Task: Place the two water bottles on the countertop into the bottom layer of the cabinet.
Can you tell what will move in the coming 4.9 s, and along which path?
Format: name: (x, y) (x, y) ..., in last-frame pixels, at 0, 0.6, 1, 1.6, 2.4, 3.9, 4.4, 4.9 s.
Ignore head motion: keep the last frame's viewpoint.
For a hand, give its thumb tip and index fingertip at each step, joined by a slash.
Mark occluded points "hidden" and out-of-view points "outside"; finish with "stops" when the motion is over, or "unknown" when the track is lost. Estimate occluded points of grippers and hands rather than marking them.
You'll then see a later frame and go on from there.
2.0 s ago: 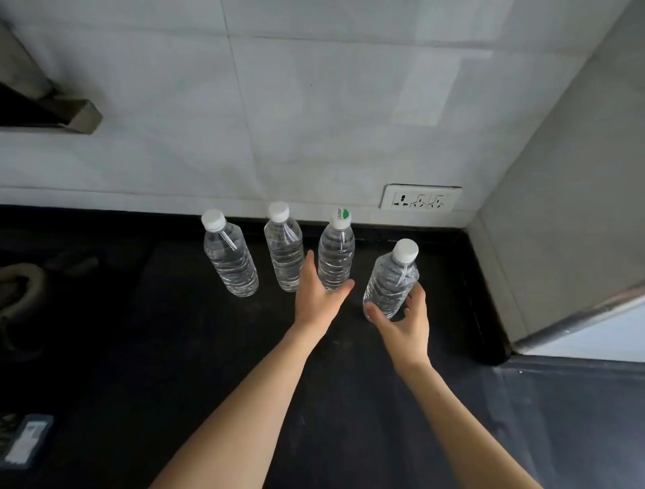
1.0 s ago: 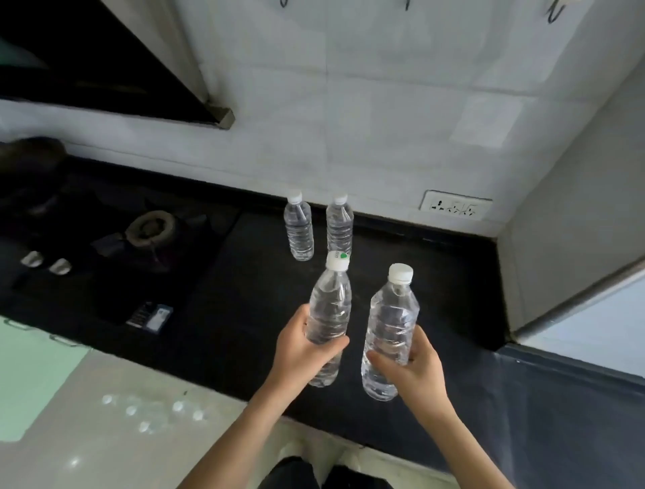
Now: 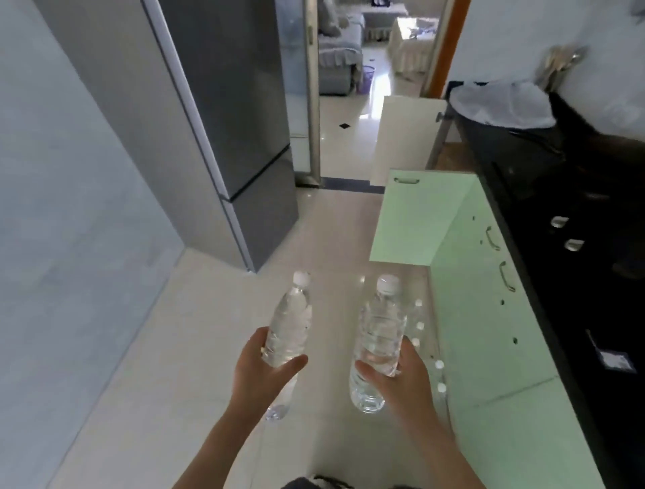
clear water bottle with green-marked white cap: (288, 341) (269, 203) (272, 136) (331, 89) (406, 95) (441, 208) stops
clear water bottle with white cap: (378, 345) (322, 195) (317, 143) (359, 96) (418, 100) (441, 211) (443, 215) (440, 217)
left hand: (307, 360)/(285, 343) (282, 217)/(267, 209) (280, 143)/(272, 145) (334, 101)/(331, 95) (402, 103)/(405, 100) (440, 210)/(440, 211) (440, 212)/(438, 211) (428, 212)/(440, 210)
right hand: (358, 369)/(375, 343) (311, 219)/(323, 205) (308, 161)/(319, 152) (348, 111)/(360, 107) (408, 113)/(418, 114) (438, 212)/(443, 215) (441, 216)/(445, 219) (441, 217)/(440, 224)

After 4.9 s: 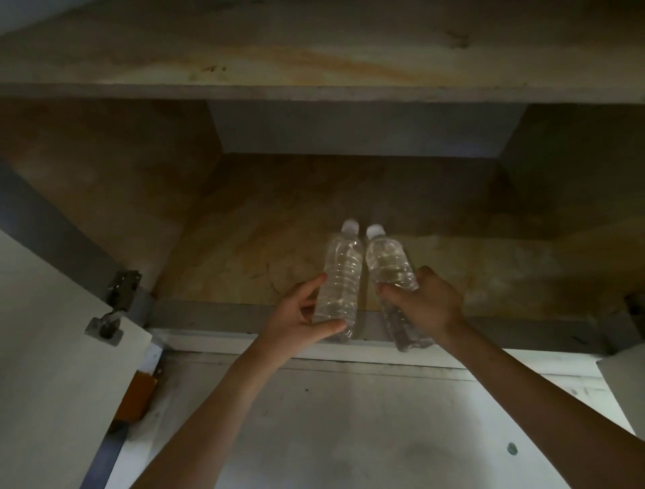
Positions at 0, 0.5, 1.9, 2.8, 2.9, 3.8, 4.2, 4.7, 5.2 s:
clear water bottle with white cap: (394, 285) (391, 285) (558, 142) (558, 142) (558, 142) hidden hidden hidden hidden
right hand: (377, 282)/(397, 292) (383, 344)/(398, 291) unknown

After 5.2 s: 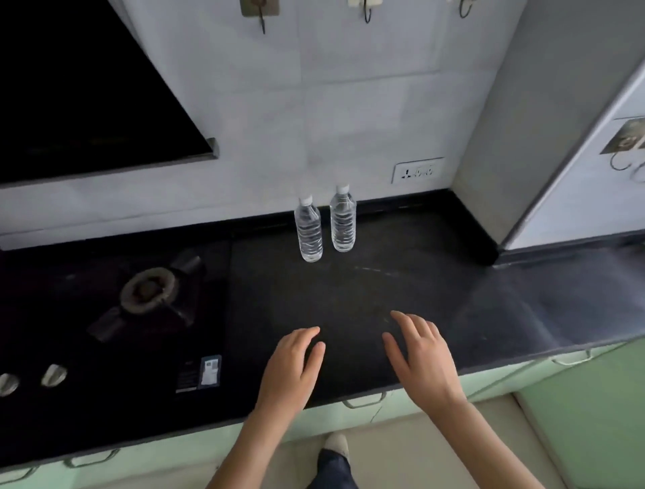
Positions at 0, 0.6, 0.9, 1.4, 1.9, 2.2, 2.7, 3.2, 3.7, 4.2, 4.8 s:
clear water bottle with white cap: (309, 230) (309, 230) (308, 227) (310, 249) (328, 322) outside hidden hidden hidden hidden hidden
clear water bottle with white cap: (343, 219) (343, 219) (343, 215) (352, 242) (375, 284) (332, 375) outside hidden hidden hidden outside
left hand: (322, 339)/(319, 327) (317, 247)/(286, 231) (322, 244)/(306, 226) (324, 265)/(311, 257) (343, 330)/(331, 327) (330, 479)/outside unknown
right hand: (387, 333)/(393, 315) (340, 242)/(366, 213) (333, 238)/(344, 220) (345, 266)/(351, 254) (381, 312)/(371, 296) (350, 408)/(340, 396) unknown

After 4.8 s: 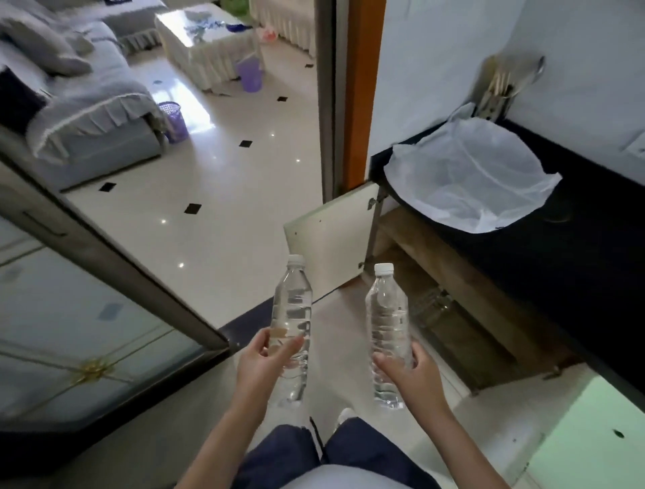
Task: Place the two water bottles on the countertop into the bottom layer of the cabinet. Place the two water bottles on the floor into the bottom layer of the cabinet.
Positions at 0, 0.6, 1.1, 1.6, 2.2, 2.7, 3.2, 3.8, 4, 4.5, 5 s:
clear water bottle with white cap: (291, 329) (381, 213) (397, 260) (403, 290) (406, 290) (405, 289) (407, 290) (412, 281) stops
clear water bottle with white cap: (388, 336) (425, 295) (418, 311) (429, 326) (437, 325) (434, 323) (438, 322) stops
left hand: (303, 341)/(292, 334) (377, 255)/(371, 253) (392, 285)/(387, 286) (403, 300)/(397, 299) (412, 292)/(403, 298) (406, 300)/(411, 290) (401, 305)/(408, 290) (402, 295)/(404, 295) (404, 294)/(403, 296) (444, 247)/(450, 253) (407, 342)/(436, 355)
right hand: (373, 356)/(384, 343) (406, 295)/(415, 298) (405, 311)/(411, 314) (421, 325)/(424, 326) (431, 321)/(430, 327) (425, 321)/(435, 322) (420, 329)/(436, 323) (427, 321)/(435, 320) (424, 314)/(430, 315) (470, 280)/(485, 288) (405, 440)/(427, 475)

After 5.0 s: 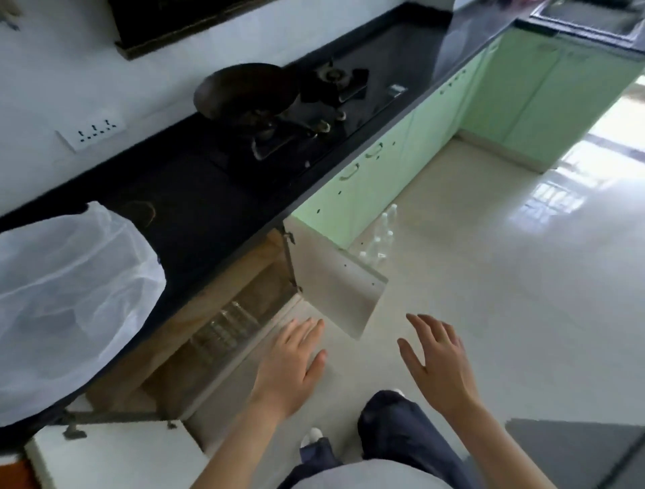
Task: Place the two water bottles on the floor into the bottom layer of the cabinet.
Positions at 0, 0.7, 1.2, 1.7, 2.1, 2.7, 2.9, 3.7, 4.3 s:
clear water bottle with white cap: (382, 227) (382, 227) (382, 227) (382, 227) (382, 227) (382, 227) (382, 227) (378, 224) (412, 219)
clear water bottle with white cap: (391, 217) (391, 217) (391, 217) (391, 217) (391, 217) (391, 217) (391, 217) (387, 215) (423, 203)
left hand: (326, 347)/(324, 318) (548, 222)/(535, 212) (523, 159)/(509, 159) (495, 123)/(473, 130) (513, 117)/(489, 130) (417, 204)/(403, 204) (404, 222)/(389, 223) (384, 227)/(375, 228) (420, 225)/(414, 225)
right hand: (402, 340)/(410, 322) (594, 234)/(592, 227) (578, 152)/(572, 153) (530, 101)/(515, 102) (518, 96)/(501, 97) (423, 189)/(414, 179) (408, 210)/(400, 199) (389, 225)/(386, 217) (426, 214)/(423, 206)

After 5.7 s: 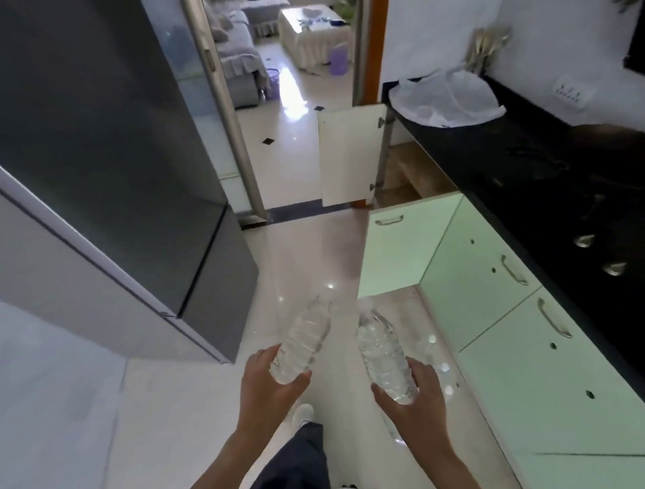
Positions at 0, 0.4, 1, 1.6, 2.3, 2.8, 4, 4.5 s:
clear water bottle with white cap: (300, 348) (238, 260) (271, 160) (317, 102) (357, 112) (377, 170) (404, 205) (404, 207)
clear water bottle with white cap: (385, 363) (315, 270) (323, 163) (355, 113) (373, 120) (388, 183) (408, 213) (408, 213)
left hand: (309, 372)/(295, 353) (252, 287)/(241, 285) (278, 180)/(268, 171) (318, 114)/(315, 112) (351, 124)/(351, 122) (374, 178)/(373, 176) (407, 208)/(399, 209) (403, 210)/(405, 206)
right hand: (373, 393)/(393, 366) (307, 292)/(324, 277) (315, 176)/(330, 174) (347, 125)/(360, 126) (366, 133)/(371, 146) (383, 194)/(385, 196) (408, 218)/(411, 219) (411, 215)/(409, 218)

